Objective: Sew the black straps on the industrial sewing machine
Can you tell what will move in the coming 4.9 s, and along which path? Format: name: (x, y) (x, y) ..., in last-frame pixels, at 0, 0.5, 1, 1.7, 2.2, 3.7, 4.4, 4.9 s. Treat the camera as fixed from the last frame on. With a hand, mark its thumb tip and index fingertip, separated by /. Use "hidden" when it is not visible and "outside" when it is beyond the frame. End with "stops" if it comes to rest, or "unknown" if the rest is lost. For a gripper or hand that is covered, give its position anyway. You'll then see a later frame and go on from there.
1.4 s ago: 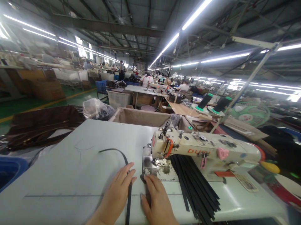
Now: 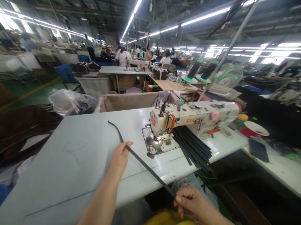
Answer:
long black strap: (150, 170) (150, 171) (150, 172) (151, 173) (152, 171) (152, 170) (153, 168) (161, 170)
left hand: (129, 142)/(132, 143) (128, 145)/(129, 145) (128, 146)/(129, 147) (128, 147)/(128, 147) (131, 148)/(132, 149) (132, 150)/(133, 150) (133, 151)/(131, 148) (139, 168)/(140, 163)
right hand: (175, 194)/(175, 207) (184, 199)/(181, 207) (190, 197)/(182, 202) (192, 199)/(184, 200) (187, 183)/(185, 195) (184, 184)/(181, 184) (187, 179)/(184, 179) (199, 171)/(199, 179)

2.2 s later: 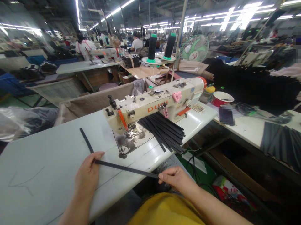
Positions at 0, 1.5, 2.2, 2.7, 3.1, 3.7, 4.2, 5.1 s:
long black strap: (127, 169) (126, 169) (128, 166) (137, 165) (137, 165) (136, 165) (139, 168) (148, 159)
left hand: (99, 155)/(103, 154) (99, 157)/(103, 155) (101, 157)/(101, 153) (113, 172)/(114, 166) (110, 170)/(112, 166) (110, 170)/(112, 165) (116, 166)/(114, 155) (141, 172)/(143, 169)
right hand: (158, 172)/(160, 182) (155, 174)/(155, 173) (160, 168)/(159, 166) (170, 156)/(172, 162) (170, 157)/(170, 161) (169, 157)/(170, 161) (168, 160)/(169, 165) (155, 139)/(156, 141)

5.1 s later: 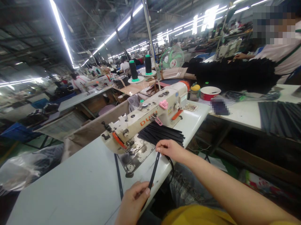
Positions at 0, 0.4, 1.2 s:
left hand: (150, 188)/(152, 184) (150, 189)/(152, 185) (144, 189)/(146, 187)
right hand: (154, 150)/(157, 151) (155, 150)/(157, 152) (160, 142)/(159, 146)

